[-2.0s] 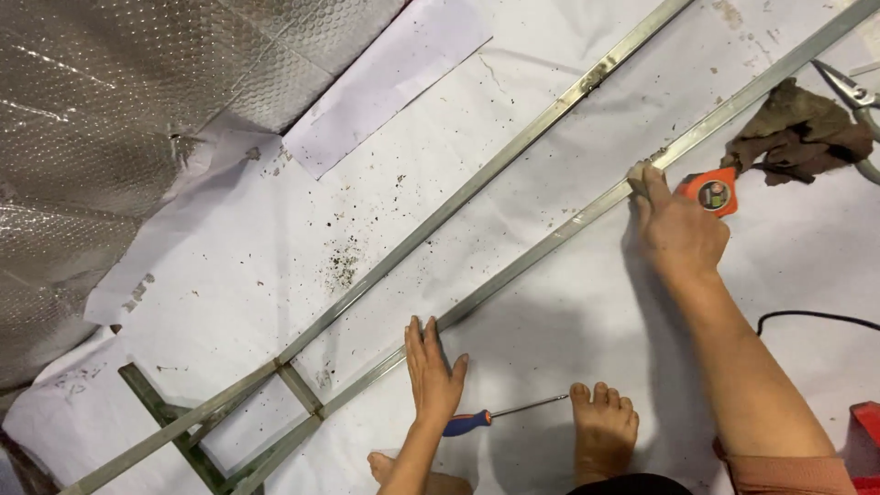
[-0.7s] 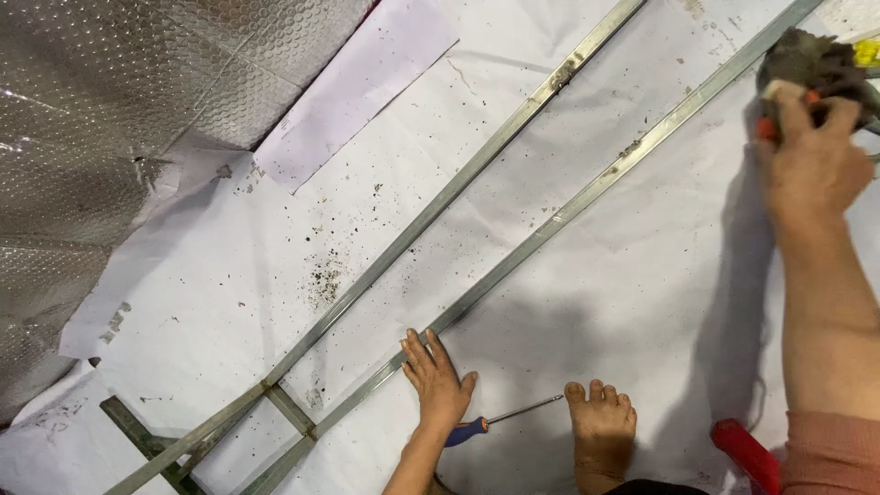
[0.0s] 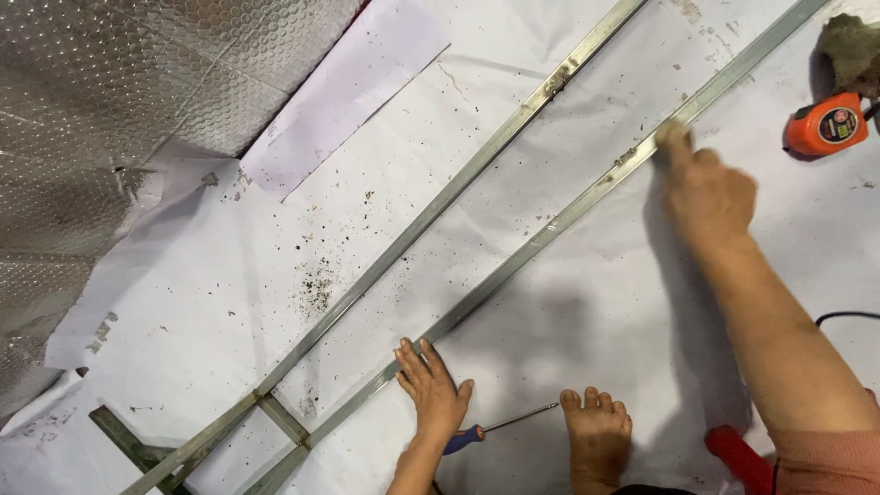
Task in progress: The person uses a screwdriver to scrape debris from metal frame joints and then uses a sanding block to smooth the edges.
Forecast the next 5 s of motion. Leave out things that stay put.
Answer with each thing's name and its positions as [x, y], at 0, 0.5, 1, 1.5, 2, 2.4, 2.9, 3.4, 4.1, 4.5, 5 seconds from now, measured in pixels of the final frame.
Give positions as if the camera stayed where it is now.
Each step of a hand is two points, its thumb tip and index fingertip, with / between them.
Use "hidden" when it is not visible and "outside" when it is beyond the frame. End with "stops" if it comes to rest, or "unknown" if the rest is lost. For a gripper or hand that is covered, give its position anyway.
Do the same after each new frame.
folded sandpaper piece: [670, 138] [685, 123] [730, 83] [721, 103] [699, 122] [703, 105] [549, 104] [552, 86] [557, 71] [469, 165] [523, 137]
left hand: [468, 382]/[420, 342] [467, 381]/[420, 340] [468, 384]/[420, 342] [475, 384]/[427, 344] [480, 381]/[433, 338] [481, 382]/[430, 343] [480, 384]/[424, 342] [480, 381]/[426, 340] [485, 378]/[431, 339] [485, 377]/[432, 340] [484, 384]/[430, 341]
right hand: [670, 163]/[673, 133] [689, 148]/[688, 130] [735, 112]/[733, 88] [763, 104]/[728, 97] [741, 112]/[732, 115] [736, 121]/[718, 113] [558, 123]/[552, 103] [570, 103]/[562, 71] [578, 79]/[572, 72] [485, 157]/[486, 155] [511, 140]/[514, 121]

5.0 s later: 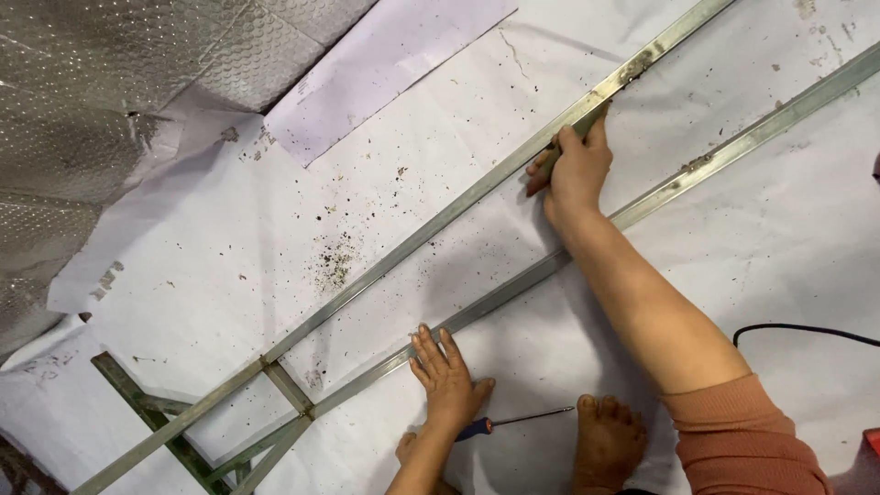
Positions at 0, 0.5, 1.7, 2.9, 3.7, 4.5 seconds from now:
folded sandpaper piece: [575, 135] [599, 113] [559, 121] [712, 164] [653, 190] [603, 224]
blue and orange screwdriver: [498, 424] [498, 424] [498, 424] [498, 424] [501, 405] [602, 358]
left hand: [490, 382]/[439, 333] [486, 381]/[437, 330] [482, 380]/[435, 329] [473, 381]/[438, 334] [482, 410]/[486, 401] [468, 326]/[441, 293]
right hand: [561, 136]/[566, 114] [584, 124]/[588, 95] [550, 145]/[551, 124] [701, 183]/[709, 161] [652, 212]/[658, 181] [604, 220]/[597, 211]

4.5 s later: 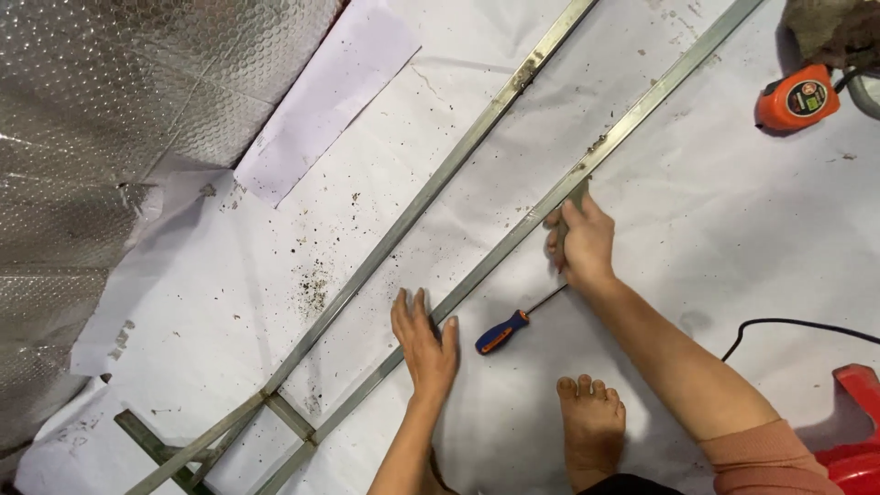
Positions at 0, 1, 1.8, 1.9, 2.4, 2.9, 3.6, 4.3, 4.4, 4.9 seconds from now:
folded sandpaper piece: [572, 206] [554, 231] [535, 243] [506, 284] [489, 302] [558, 276] [553, 258] [604, 201] [534, 252] [605, 187]
left hand: [456, 320]/[427, 292] [472, 343]/[428, 295] [468, 346]/[425, 296] [467, 345]/[424, 295] [447, 340]/[412, 304] [419, 342]/[399, 322] [443, 327]/[420, 303] stops
right hand: [571, 202]/[566, 195] [564, 217]/[556, 214] [535, 238]/[525, 245] [509, 272]/[501, 284] [492, 317]/[486, 294] [510, 299]/[482, 288] [499, 258]/[503, 262] [579, 203]/[619, 203] [530, 244]/[562, 236] [592, 192]/[615, 160]

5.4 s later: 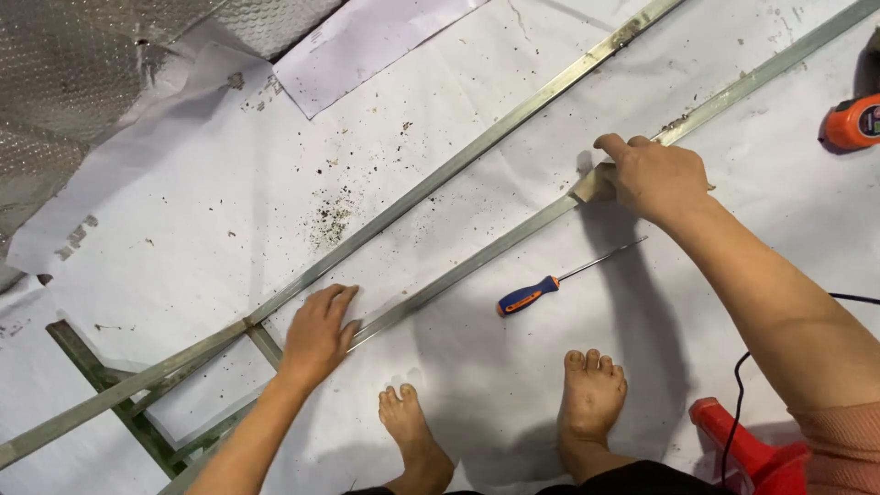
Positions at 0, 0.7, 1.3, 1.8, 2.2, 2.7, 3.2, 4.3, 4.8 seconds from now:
folded sandpaper piece: [597, 184] [560, 167] [566, 185] [546, 197] [546, 196] [578, 207] [533, 235] [483, 251] [499, 250]
left hand: [358, 323]/[360, 287] [404, 397]/[409, 391] [403, 402]/[410, 396] stops
right hand: [614, 173]/[607, 150] [574, 168]/[573, 170] [572, 181]/[573, 177] [557, 185]/[556, 184] [537, 197]/[557, 191] [520, 215]/[517, 215] [475, 241]/[483, 241] [425, 257]/[436, 264] [444, 252]/[452, 257]

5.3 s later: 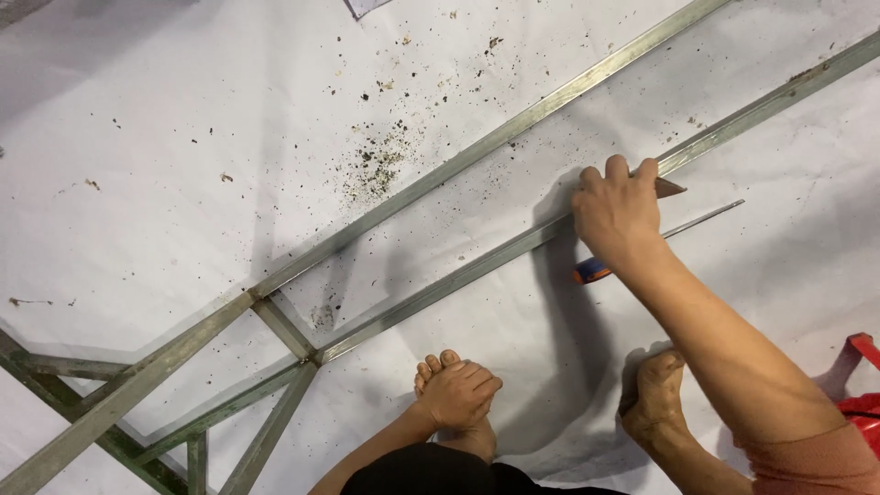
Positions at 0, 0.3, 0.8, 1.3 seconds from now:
folded sandpaper piece: [665, 188] [684, 187] [631, 86] [656, 72]
right hand: [593, 203]/[602, 201] [613, 186]/[617, 188] [631, 84]/[622, 76] [652, 73]/[647, 60]

